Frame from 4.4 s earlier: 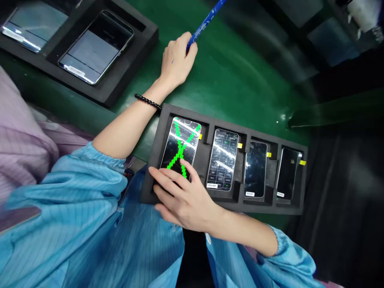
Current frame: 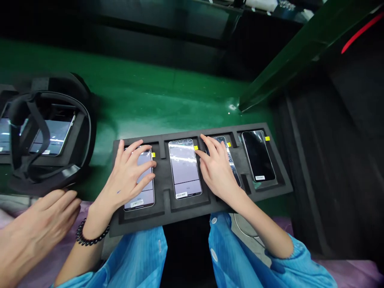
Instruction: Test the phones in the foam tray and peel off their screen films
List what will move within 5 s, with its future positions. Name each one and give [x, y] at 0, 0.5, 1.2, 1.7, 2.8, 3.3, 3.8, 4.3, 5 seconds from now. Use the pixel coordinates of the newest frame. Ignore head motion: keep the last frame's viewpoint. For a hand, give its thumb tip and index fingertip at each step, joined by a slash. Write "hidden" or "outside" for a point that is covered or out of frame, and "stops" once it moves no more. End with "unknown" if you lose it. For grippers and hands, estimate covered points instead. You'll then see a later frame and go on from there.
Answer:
left hand: [152, 172]/[155, 165] [153, 167]/[155, 155] [154, 165]/[155, 156] [154, 166]/[155, 162] [144, 173]/[152, 167] [130, 197]/[137, 171] [133, 176]/[144, 156] [130, 179]/[137, 153] [121, 242]/[124, 204]
right hand: [204, 160]/[194, 152] [205, 158]/[190, 151] [207, 158]/[190, 152] [208, 160]/[190, 156] [209, 164]/[194, 164] [190, 180]/[182, 169] [190, 162]/[186, 152] [202, 165]/[194, 153] [184, 208]/[176, 198]

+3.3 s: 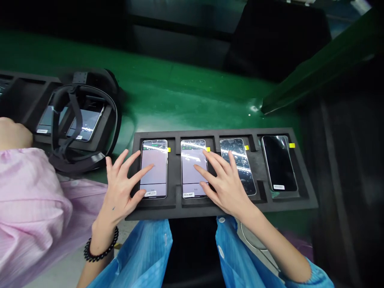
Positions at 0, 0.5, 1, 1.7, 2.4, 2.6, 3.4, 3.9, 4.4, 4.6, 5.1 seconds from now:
smartphone with yellow tab: [195, 168] [195, 168] [195, 168] [195, 168] [195, 168] [195, 168] [195, 168] [195, 168] [197, 172] [199, 178] [206, 202]
left hand: [145, 187]/[153, 164] [151, 169]/[161, 150] [148, 171]/[155, 147] [135, 228]/[139, 194] [134, 230]/[136, 194] [136, 229]/[137, 194] [135, 228]/[134, 196] [139, 222]/[139, 188] [139, 193]/[148, 163] [163, 172]/[183, 160] [194, 191]/[237, 209]
right hand: [203, 180]/[196, 168] [205, 162]/[201, 151] [217, 166]/[211, 153] [195, 207]/[188, 196] [194, 207]/[186, 193] [195, 205]/[187, 192] [196, 207]/[189, 188] [215, 184]/[207, 169] [208, 176]/[198, 175] [218, 186]/[204, 181] [255, 199]/[252, 206]

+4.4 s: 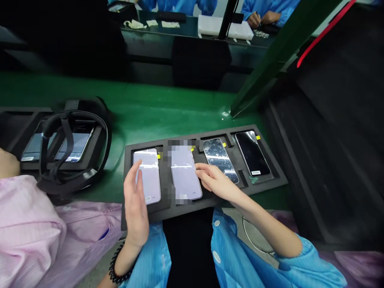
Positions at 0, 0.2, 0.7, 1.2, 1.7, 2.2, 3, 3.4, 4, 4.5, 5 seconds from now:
smartphone with yellow tab: [186, 173] [188, 176] [197, 192] [200, 197] [204, 206] [204, 205] [215, 205] [214, 202] [212, 201] [211, 200] [190, 185]
clear screen film with yellow tab: hidden hidden [200, 191] [205, 196] [211, 208] [208, 208] [203, 173] [199, 167] [198, 163] [193, 168] [191, 185]
left hand: [134, 190]/[140, 165] [154, 171]/[170, 161] [181, 179]/[218, 188] [179, 183]/[219, 190] [185, 194]/[218, 204] [186, 192]/[215, 202] [204, 183]/[239, 205] [199, 181]/[234, 197] [198, 181]/[219, 184] [196, 181]/[213, 182] [172, 169]/[187, 163]
right hand: [194, 171]/[187, 174] [201, 174]/[191, 175] [227, 175]/[227, 182] [231, 172]/[231, 183] [243, 237]/[231, 232] [242, 235]/[231, 231] [230, 156]/[221, 162] [231, 151]/[216, 156] [225, 150]/[209, 151] [216, 153]/[209, 155] [276, 170]/[256, 181]

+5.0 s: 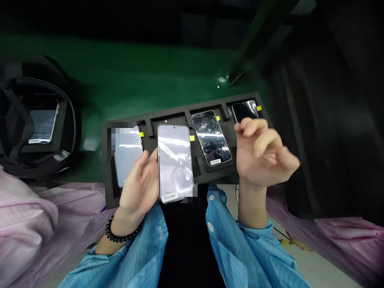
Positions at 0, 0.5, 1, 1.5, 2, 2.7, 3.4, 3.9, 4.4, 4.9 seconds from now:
smartphone with yellow tab: [128, 154] [128, 154] [121, 154] [139, 167] [199, 184] [208, 191] [204, 190] [199, 169] [202, 173] [198, 175]
smartphone with yellow tab: [175, 163] [173, 143] stops
clear screen film with yellow tab: hidden hidden hidden hidden [198, 182] [219, 200] [209, 197] [213, 173] [156, 165] [179, 165]
left hand: [152, 146]/[173, 140] [111, 149]/[108, 125] [85, 164]/[79, 149] [104, 161]/[125, 149] [180, 159]/[219, 175] [184, 177]/[210, 185] [182, 173]/[209, 180] [186, 156]/[212, 170] [179, 155]/[209, 160] [161, 152]/[198, 153]
right hand: [277, 142]/[251, 157] [172, 156]/[159, 142] [139, 154]/[132, 160] [151, 163]/[153, 170] [238, 155]/[235, 169] [256, 250]/[241, 237] [253, 251]/[240, 237] [212, 142]/[214, 162] [237, 106]/[215, 131] [252, 105]/[216, 129]

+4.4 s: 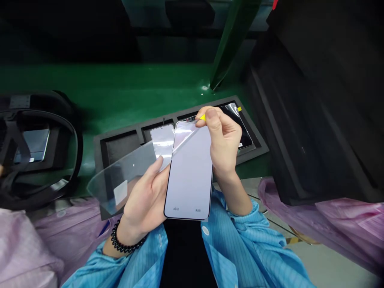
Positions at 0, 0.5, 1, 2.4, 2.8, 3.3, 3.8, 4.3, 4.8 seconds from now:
smartphone with yellow tab: [190, 170] [187, 173] [120, 160] [131, 165] stops
clear screen film with yellow tab: [144, 164] [165, 162] hidden hidden hidden hidden hidden hidden hidden
left hand: [166, 155]/[196, 159] [149, 154]/[185, 154] [91, 159]/[108, 146] [119, 221]/[115, 193] [123, 220]/[122, 193] [120, 221]/[116, 194] [124, 221]/[123, 195] [119, 222]/[119, 192] [115, 221]/[113, 189]
right hand: [206, 107]/[194, 130] [215, 105]/[194, 129] [207, 160]/[201, 160] [173, 186]/[160, 170] [172, 186]/[161, 173] [171, 188]/[157, 166] [171, 188]/[160, 170] [171, 188]/[160, 167] [170, 189]/[163, 171]

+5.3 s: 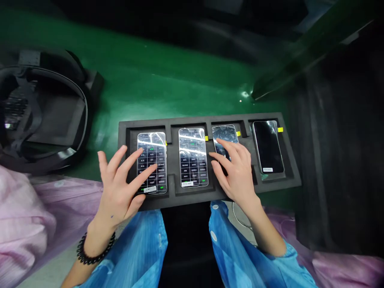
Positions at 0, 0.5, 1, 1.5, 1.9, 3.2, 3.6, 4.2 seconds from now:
black foam tray: [210, 159] [210, 159] [210, 159] [210, 159] [210, 159] hidden hidden [183, 58]
left hand: [144, 197]/[157, 165] [138, 178]/[153, 159] [155, 180]/[162, 154] [153, 181]/[163, 158] [151, 180]/[162, 161] [112, 113]/[103, 97] [91, 120]/[83, 122] [74, 157]/[69, 161]

